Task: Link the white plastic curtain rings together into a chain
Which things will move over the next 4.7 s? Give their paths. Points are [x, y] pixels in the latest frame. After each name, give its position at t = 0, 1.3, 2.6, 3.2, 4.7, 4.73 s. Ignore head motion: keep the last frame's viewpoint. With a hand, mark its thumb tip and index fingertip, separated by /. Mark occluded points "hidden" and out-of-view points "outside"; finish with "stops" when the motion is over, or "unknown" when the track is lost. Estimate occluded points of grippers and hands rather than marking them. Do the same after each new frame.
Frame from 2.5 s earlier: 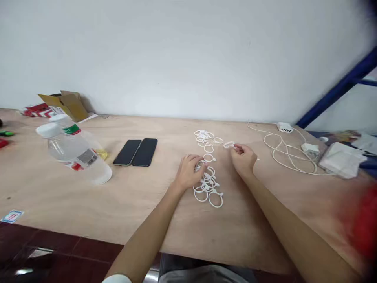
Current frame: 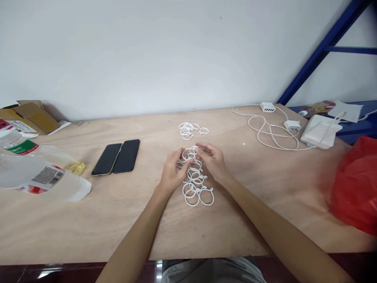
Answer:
white plastic curtain ring: [204, 130] [204, 135] [187, 155] hidden hidden hidden
white plastic curtain ring: hidden hidden hidden [189, 137] [189, 157] [189, 157]
right hand: [195, 149]/[195, 146] [206, 137]/[204, 137] [191, 149]/[189, 150] [195, 138]/[192, 134] [195, 156]/[193, 153] [195, 155]/[193, 153]

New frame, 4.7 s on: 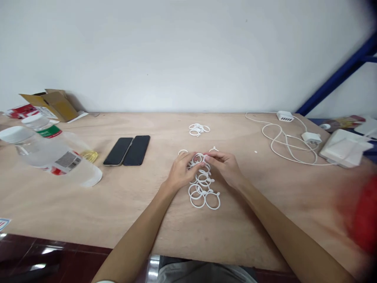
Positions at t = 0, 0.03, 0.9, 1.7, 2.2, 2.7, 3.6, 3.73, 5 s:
white plastic curtain ring: hidden hidden [202, 134] [196, 152] [196, 157] [194, 154] [203, 154] [203, 154] hidden
white plastic curtain ring: hidden hidden hidden hidden hidden hidden [209, 131] [215, 136] [200, 142]
left hand: [204, 163]/[202, 158] [204, 163]/[202, 158] [196, 158]/[194, 149] [200, 159]/[197, 147] [201, 162]/[200, 155] [198, 159]/[195, 150] [195, 155]/[196, 156] [194, 154]/[194, 157] [210, 141]/[204, 136]
right hand: [205, 158]/[203, 155] [205, 157]/[203, 155] [197, 137]/[202, 133] [206, 154]/[205, 153] [206, 159]/[204, 158] [203, 153]/[200, 153] [212, 134]/[210, 135] [215, 137]/[213, 139] [213, 147]/[208, 147]

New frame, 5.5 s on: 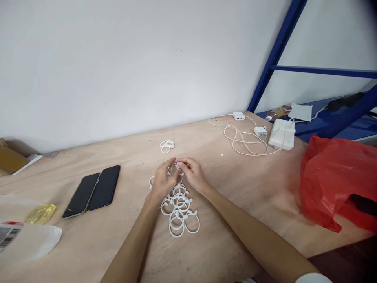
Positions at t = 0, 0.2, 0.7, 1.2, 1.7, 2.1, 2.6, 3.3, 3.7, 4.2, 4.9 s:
white plastic curtain ring: hidden hidden [166, 145] [166, 147] [164, 148] [156, 150] [177, 160] [175, 166] [175, 168] [174, 168] hidden
white plastic curtain ring: hidden hidden hidden hidden hidden [166, 153] [166, 153] [166, 153] [166, 153] [163, 152] [172, 162]
left hand: [178, 169]/[176, 158] [180, 169]/[178, 160] [168, 151]/[167, 147] [169, 155]/[168, 153] [163, 150]/[161, 150] [155, 153]/[155, 153] [178, 166]/[176, 166] [181, 167]/[180, 163] [171, 161]/[172, 158] [163, 157]/[162, 158] [177, 163]/[173, 161]
right hand: [179, 162]/[176, 162] [180, 162]/[178, 164] [178, 167]/[172, 165] [179, 164]/[175, 164] [179, 163]/[176, 162] [179, 164]/[176, 162] [183, 158]/[178, 154] [180, 161]/[180, 164] [178, 167]/[176, 170] [178, 165]/[176, 169] [179, 160]/[175, 158]

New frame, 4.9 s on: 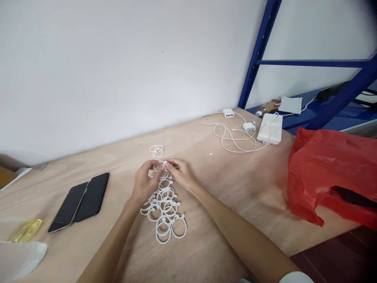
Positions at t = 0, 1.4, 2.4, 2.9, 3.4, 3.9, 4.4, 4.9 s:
white plastic curtain ring: [159, 153] [157, 153] [163, 162] [165, 168] [162, 171] [162, 171] hidden hidden
white plastic curtain ring: hidden hidden [158, 148] [158, 148] [158, 148] [157, 150] [160, 162] [163, 163]
left hand: [163, 167]/[160, 164] [155, 156]/[154, 155] [167, 164]/[165, 156] [168, 170]/[172, 166] [153, 158]/[153, 155] [158, 152]/[157, 153] [166, 161]/[166, 159] [167, 168]/[163, 157]
right hand: [166, 164]/[163, 161] [167, 169]/[164, 166] [169, 167]/[167, 158] [171, 161]/[169, 164] [165, 171]/[163, 175] [168, 168]/[164, 167] [165, 166]/[162, 165] [167, 165]/[165, 166]

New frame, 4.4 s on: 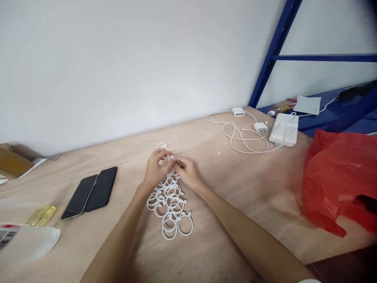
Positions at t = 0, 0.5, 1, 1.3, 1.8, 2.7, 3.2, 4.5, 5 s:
white plastic curtain ring: [167, 160] [170, 161] [171, 164] [169, 165] [168, 163] [167, 169] [167, 169] hidden hidden
white plastic curtain ring: [162, 145] [162, 145] [162, 145] [162, 145] [162, 145] [161, 147] [165, 157] [165, 170] [167, 169]
left hand: [173, 159]/[173, 156] [174, 166]/[170, 154] [172, 163]/[175, 159] [166, 160]/[170, 160] [175, 164]/[178, 163] [159, 153]/[159, 146] [166, 160]/[166, 163] [169, 175]/[168, 167] [146, 230]/[137, 202]
right hand: [172, 163]/[169, 162] [174, 162]/[172, 163] [176, 159]/[174, 159] [172, 167]/[172, 160] [175, 160]/[174, 159] [171, 171]/[167, 172] [173, 163]/[172, 157] [170, 167]/[168, 169] [178, 164]/[175, 165]

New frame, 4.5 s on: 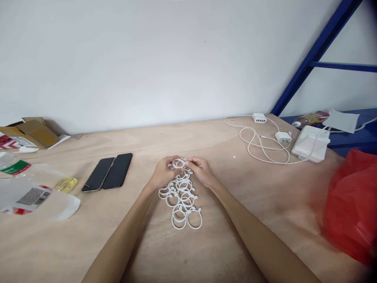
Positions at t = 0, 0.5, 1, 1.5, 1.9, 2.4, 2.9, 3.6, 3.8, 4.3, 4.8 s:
white plastic curtain ring: hidden [195, 217] [195, 217] [195, 217] [193, 196] [196, 164] [188, 172] [168, 185] [171, 184] [178, 192] [171, 179]
pile of white curtain rings: [181, 196] [181, 196] [181, 196] [181, 196] [177, 181] [182, 147] stops
left hand: [184, 168]/[183, 161] [157, 215]/[151, 188] [158, 219]/[149, 190] [164, 228]/[149, 189] [177, 200]/[161, 172] [186, 157]/[169, 147] [180, 173]/[177, 159] [168, 176]/[173, 179] [172, 180]/[175, 182] [178, 187]/[172, 196] [172, 182]/[175, 182]
right hand: [186, 161]/[182, 163] [194, 159]/[190, 160] [212, 217]/[214, 188] [208, 223]/[211, 189] [188, 203]/[194, 177] [195, 169]/[201, 160] [196, 170]/[192, 170] [170, 183]/[173, 183] [174, 184]/[177, 183] [179, 189]/[184, 192] [187, 173]/[184, 171]

